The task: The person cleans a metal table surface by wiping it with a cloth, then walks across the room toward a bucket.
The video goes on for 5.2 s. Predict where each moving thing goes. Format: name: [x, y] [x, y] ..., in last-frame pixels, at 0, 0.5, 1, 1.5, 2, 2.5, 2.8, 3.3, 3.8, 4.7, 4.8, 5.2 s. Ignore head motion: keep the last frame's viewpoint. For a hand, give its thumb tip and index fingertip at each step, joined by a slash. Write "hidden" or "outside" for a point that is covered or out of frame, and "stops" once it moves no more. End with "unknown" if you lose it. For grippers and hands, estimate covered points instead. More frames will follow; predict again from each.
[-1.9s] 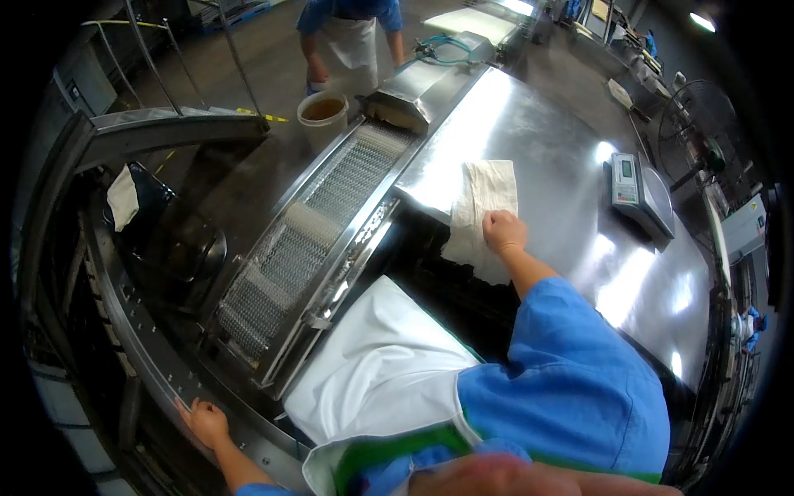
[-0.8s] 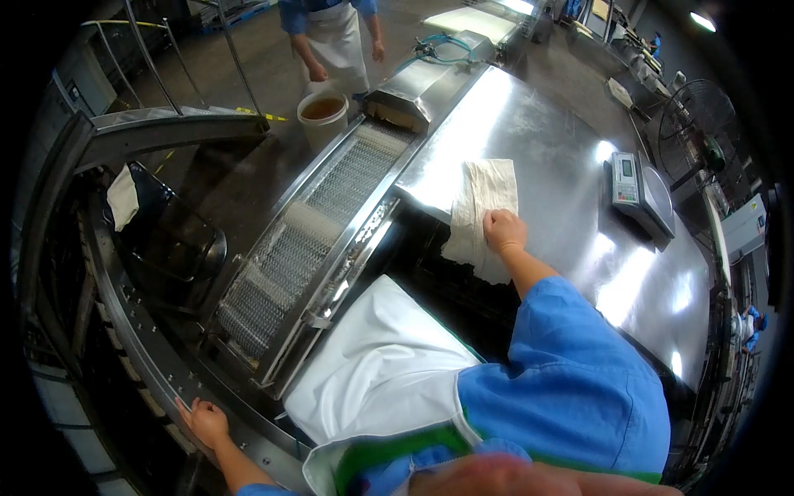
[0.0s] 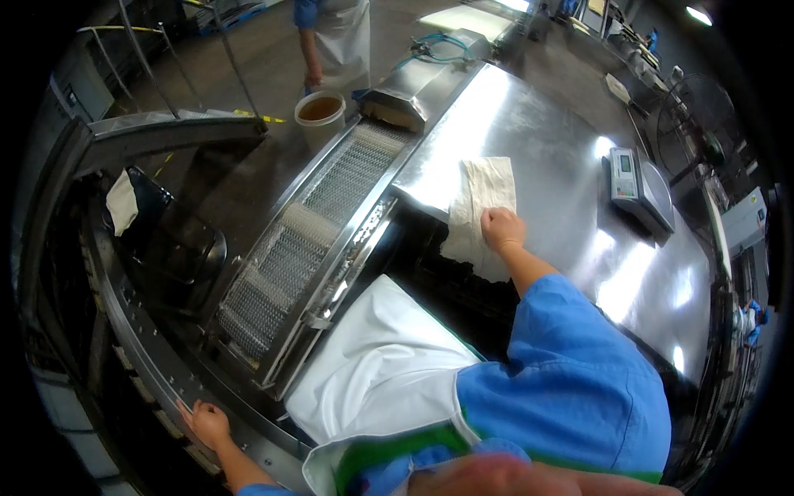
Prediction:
off-white cleaning cloth: [481, 212] [481, 212] [483, 210] [493, 206] [493, 205] [493, 205] [496, 209] [519, 220] [531, 225] [542, 214] [555, 210] [583, 233]
right hand: [486, 211]/[490, 221] [486, 210]/[490, 221] [486, 211]/[493, 210] [491, 251]/[492, 214] unknown

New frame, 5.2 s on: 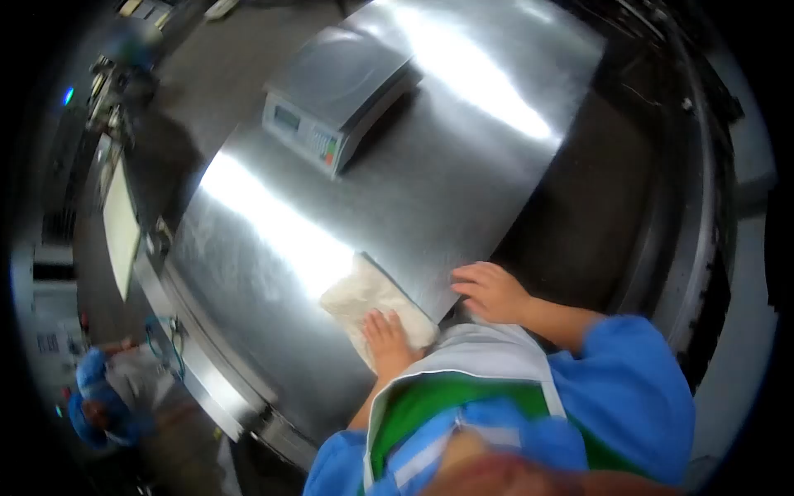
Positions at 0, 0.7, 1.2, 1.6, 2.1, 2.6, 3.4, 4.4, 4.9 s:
off-white cleaning cloth: [376, 312] [467, 184] [455, 142] [459, 149] [463, 159] stops
left hand: [425, 345]/[389, 310] [474, 168]/[431, 158] [481, 128]/[449, 130] [525, 90]/[505, 89] [566, 73]/[557, 76] [567, 1]/outside [598, 52]/[591, 50] [655, 85]/[656, 92] [665, 123]/[667, 132]
right hand: [471, 305]/[458, 290] [643, 258]/[642, 252] [662, 210]/[661, 206] [672, 183]/[672, 185] [677, 131]/[677, 133] [656, 80]/[655, 81] [623, 34]/[620, 34] [605, 21]/[602, 21] [577, 7]/[573, 4]

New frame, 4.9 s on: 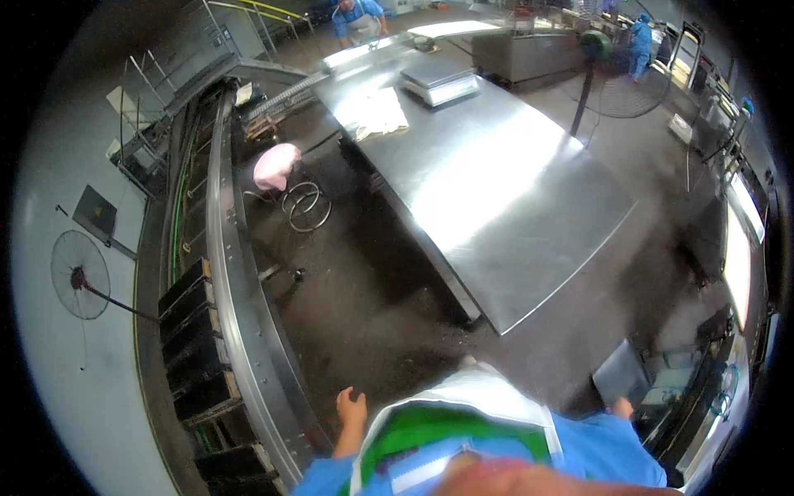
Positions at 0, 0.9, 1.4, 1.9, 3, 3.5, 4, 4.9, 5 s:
left hand: [362, 397]/[351, 389] [338, 329]/[330, 324] [501, 283]/[488, 260] [575, 280]/[561, 260] [652, 201]/[645, 201] [638, 179]/[631, 180] [652, 170]/[650, 176] [580, 98]/[579, 103] [578, 100]/[577, 106]
right hand: [609, 405]/[617, 404] [565, 429]/[571, 427] [572, 451]/[575, 451] [645, 385]/[647, 384] [697, 179]/[695, 180] [682, 172]/[682, 174] [656, 132]/[656, 133] [570, 66]/[569, 68] [560, 61]/[560, 63]

